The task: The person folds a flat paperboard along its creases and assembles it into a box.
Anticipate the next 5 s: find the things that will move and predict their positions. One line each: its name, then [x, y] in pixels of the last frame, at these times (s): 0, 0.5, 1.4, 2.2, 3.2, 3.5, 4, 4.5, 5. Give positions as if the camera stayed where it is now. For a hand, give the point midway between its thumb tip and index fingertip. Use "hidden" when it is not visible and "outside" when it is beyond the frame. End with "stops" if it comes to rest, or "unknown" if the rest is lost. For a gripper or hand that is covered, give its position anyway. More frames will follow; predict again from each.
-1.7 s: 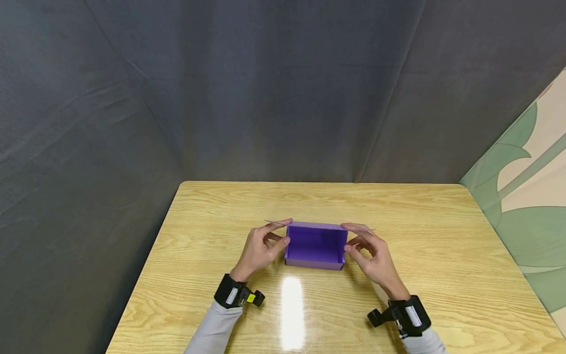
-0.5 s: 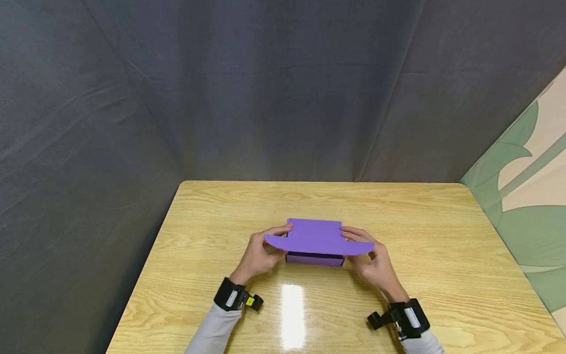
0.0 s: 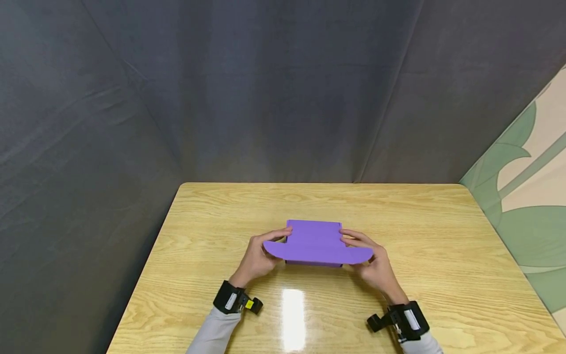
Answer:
left hand: [292, 247] [295, 250] [296, 244] [293, 234] [295, 241] stops
right hand: [354, 251] [353, 254] [353, 246] [344, 251] [342, 242] stops

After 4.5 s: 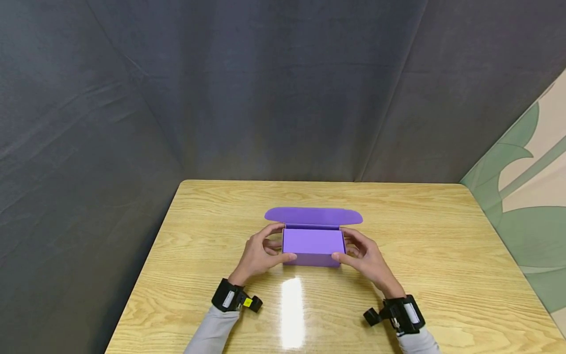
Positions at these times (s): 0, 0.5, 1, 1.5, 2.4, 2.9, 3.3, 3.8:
left hand: [296, 241] [295, 241] [296, 242] [296, 243] [281, 227] [282, 219] stops
right hand: [342, 242] [343, 243] [343, 243] [342, 245] [362, 228] [360, 222] [360, 224] [360, 228]

